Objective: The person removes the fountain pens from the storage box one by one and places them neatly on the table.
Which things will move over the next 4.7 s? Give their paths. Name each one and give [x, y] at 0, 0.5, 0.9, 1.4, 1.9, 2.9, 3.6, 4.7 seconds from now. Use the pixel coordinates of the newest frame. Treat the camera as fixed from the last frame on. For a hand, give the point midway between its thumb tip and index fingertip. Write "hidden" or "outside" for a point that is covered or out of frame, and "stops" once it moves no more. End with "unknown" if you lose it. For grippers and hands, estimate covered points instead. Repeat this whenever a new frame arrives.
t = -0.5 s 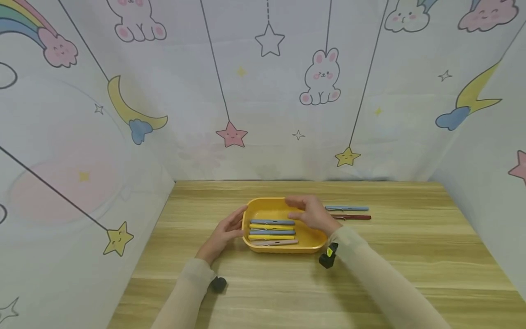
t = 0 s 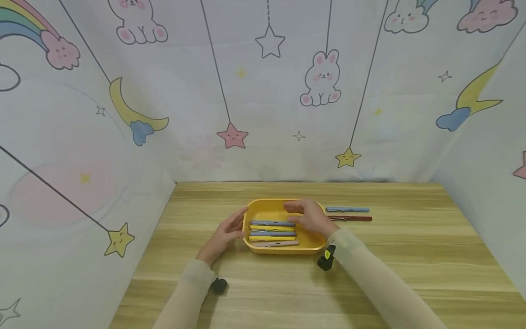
light blue fountain pen: [273, 223] [273, 223] [273, 223] [273, 223] [273, 222] [275, 220] [275, 217] [286, 215]
right hand: [280, 211] [279, 216] [280, 218] [281, 220] [280, 221] [280, 217] [280, 215] [292, 213]

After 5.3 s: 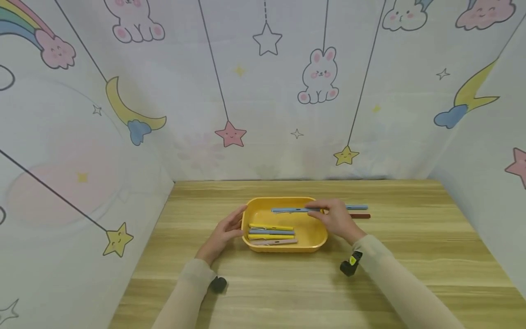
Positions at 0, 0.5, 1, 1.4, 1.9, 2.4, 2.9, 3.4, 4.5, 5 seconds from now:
light blue fountain pen: [295, 210] [306, 207] [318, 207] [328, 207] [341, 209] [349, 214] [350, 221] [350, 225] stops
right hand: [301, 210] [311, 207] [324, 207] [335, 207] [349, 210] [358, 215] [355, 220] stops

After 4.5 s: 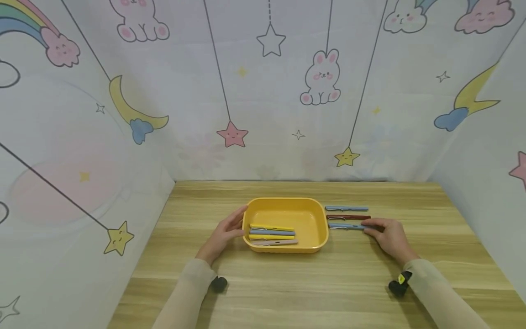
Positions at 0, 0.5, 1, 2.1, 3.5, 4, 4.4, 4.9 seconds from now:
right hand: [356, 225] [356, 225] [355, 225] [356, 224] [357, 220] [350, 211] [340, 210] [326, 207]

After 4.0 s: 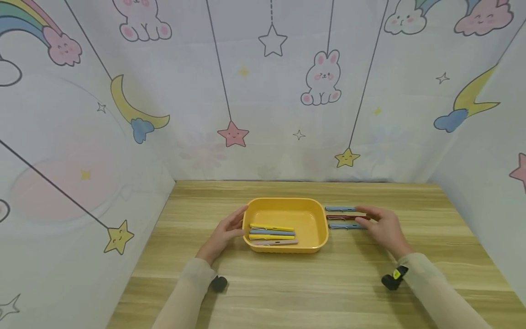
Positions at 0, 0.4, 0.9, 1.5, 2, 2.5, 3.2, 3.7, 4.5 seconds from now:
right hand: [350, 211] [340, 210] [326, 207] [303, 207] [291, 207] [283, 209] [277, 216] [276, 222] [278, 223]

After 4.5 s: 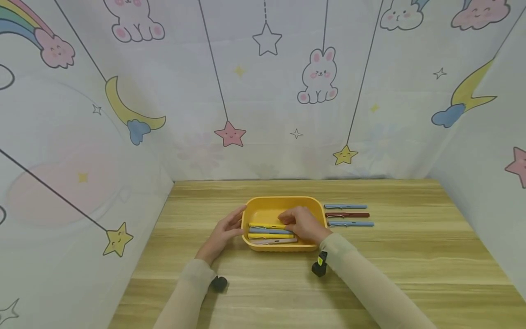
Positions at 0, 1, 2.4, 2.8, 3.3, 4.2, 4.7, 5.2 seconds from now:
yellow fountain pen: [271, 226] [273, 223] [275, 218] [274, 217] [276, 216] [295, 209] [307, 205] [323, 203]
right hand: [277, 222] [278, 222] [278, 213] [278, 213] [283, 213] [302, 208] [314, 206] [329, 205]

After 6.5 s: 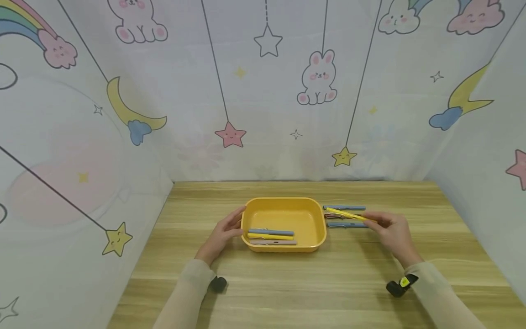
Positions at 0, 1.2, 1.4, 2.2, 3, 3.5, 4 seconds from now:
yellow fountain pen: [348, 215] [350, 232] stops
right hand: [356, 216] [356, 229] stops

